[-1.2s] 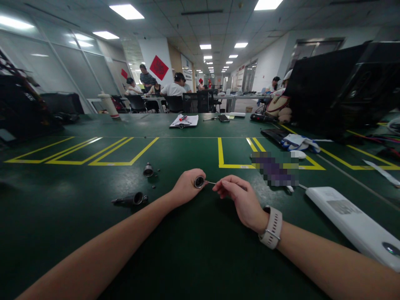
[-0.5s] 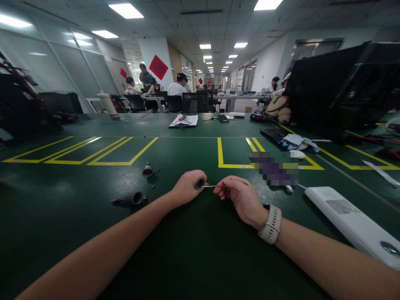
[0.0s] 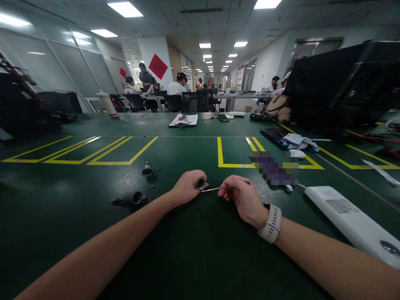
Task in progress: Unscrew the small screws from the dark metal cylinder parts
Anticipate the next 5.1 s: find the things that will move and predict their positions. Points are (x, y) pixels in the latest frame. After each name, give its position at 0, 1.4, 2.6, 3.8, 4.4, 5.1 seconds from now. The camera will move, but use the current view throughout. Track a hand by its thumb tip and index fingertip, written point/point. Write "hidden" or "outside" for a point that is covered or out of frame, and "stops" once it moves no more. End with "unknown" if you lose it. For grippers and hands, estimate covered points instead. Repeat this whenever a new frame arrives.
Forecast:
right hand: (226, 182)/(223, 189) (221, 182)/(215, 185) (222, 178)/(216, 181) (223, 179)/(217, 182) (221, 182)/(215, 187) (219, 182)/(214, 187)

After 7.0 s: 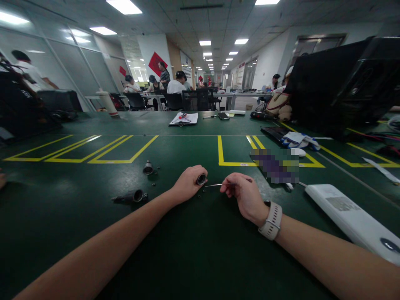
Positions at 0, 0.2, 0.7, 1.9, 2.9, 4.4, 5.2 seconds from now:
dark metal cylinder part: (201, 179) (200, 177) (201, 177) (202, 181) (203, 182) (197, 172) (183, 161)
purple-handled screwdriver: (226, 184) (224, 181) (224, 185) (221, 185) (222, 182) (226, 177) (226, 263)
left hand: (206, 180)/(204, 181) (205, 179)/(203, 180) (208, 180)/(204, 179) (205, 181)/(205, 182) (203, 181)/(206, 183) (204, 177)/(202, 173) (195, 159)/(189, 159)
right hand: (228, 178)/(226, 185) (227, 177)/(223, 182) (217, 183)/(211, 187) (220, 181)/(215, 186) (224, 176)/(219, 180) (219, 177)/(215, 174) (237, 283)/(217, 287)

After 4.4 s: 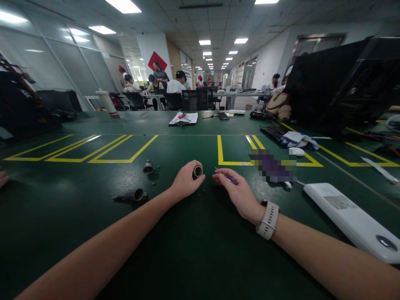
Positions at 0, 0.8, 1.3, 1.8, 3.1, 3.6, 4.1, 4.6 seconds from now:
dark metal cylinder part: (197, 172) (182, 160) (193, 176) (206, 193) (215, 207) (214, 211) (215, 212) (211, 208)
purple-handled screwdriver: (226, 176) (226, 259) (252, 200) (255, 215) (251, 238) (245, 249) (244, 247) (259, 216)
small dark screw: hidden hidden (235, 246) (235, 246) (215, 211) hidden hidden hidden
left hand: (204, 176)/(202, 172) (195, 158)/(188, 158) (208, 172)/(204, 176) (208, 197)/(213, 185) (216, 214)/(223, 199) (221, 209)/(220, 203) (221, 208)/(221, 203) (219, 204)/(217, 199)
right hand: (219, 176)/(215, 173) (236, 279)/(217, 283) (250, 197)/(240, 201) (246, 200)/(256, 223) (245, 245)/(232, 243) (238, 256)/(227, 252) (237, 254)/(229, 254) (251, 202)/(257, 223)

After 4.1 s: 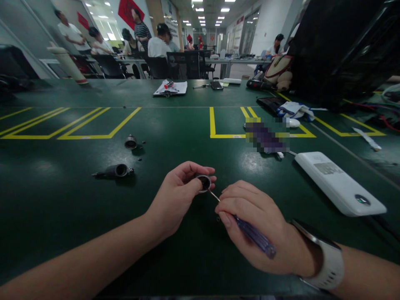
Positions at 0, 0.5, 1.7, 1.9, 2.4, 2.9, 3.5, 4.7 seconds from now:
purple-handled screwdriver: (233, 214) (249, 185) (244, 187) (242, 190) (236, 224) (237, 217) (236, 221) (237, 189)
small dark screw: (222, 217) (222, 217) (214, 210) (214, 209) (210, 201) (208, 182) hidden hidden
small dark screw: (218, 220) (218, 220) (218, 220) (218, 220) (218, 220) (218, 220) (218, 220) (209, 210)
left hand: (209, 179)/(209, 174) (207, 175)/(205, 171) (207, 180)/(209, 167) (207, 180)/(209, 168) (208, 180)/(208, 167) (210, 183)/(213, 172) (210, 182)/(215, 176) (195, 159)/(209, 167)
right hand: (224, 221)/(216, 222) (241, 171)/(246, 192) (237, 173)/(240, 191) (233, 179)/(236, 197) (226, 225)/(225, 235) (227, 222)/(221, 224) (224, 223)/(219, 223) (232, 176)/(233, 195)

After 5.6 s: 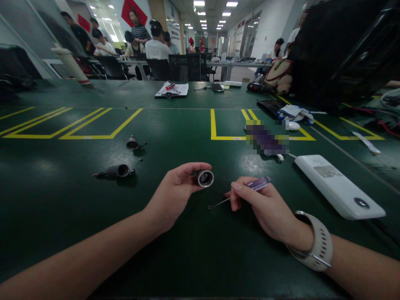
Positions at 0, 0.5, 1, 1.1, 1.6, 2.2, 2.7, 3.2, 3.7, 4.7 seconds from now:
dark metal cylinder part: (204, 178) (205, 176) (205, 176) (206, 178) (209, 183) (207, 185) (207, 184) (198, 164) (185, 140) (187, 147)
purple-handled screwdriver: (240, 193) (233, 197) (251, 188) (251, 194) (243, 210) (239, 216) (239, 213) (250, 186) (216, 136) (208, 151)
small dark screw: (209, 208) (204, 205) (208, 178) (208, 175) hidden hidden hidden hidden hidden hidden
left hand: (204, 188)/(211, 167) (198, 166)/(210, 164) (205, 178)/(211, 164) (208, 180)/(213, 165) (214, 184)/(218, 170) (208, 181)/(220, 174) (210, 182)/(219, 173) (200, 173)/(203, 155) (195, 144)/(188, 137) (196, 147)/(190, 149)
right hand: (232, 184)/(233, 202) (224, 192)/(223, 204) (244, 185)/(234, 193) (241, 192)/(231, 197) (231, 212)/(221, 210) (225, 217)/(221, 220) (227, 215)/(220, 216) (239, 185)/(231, 191) (212, 130)/(210, 138) (200, 150)/(196, 153)

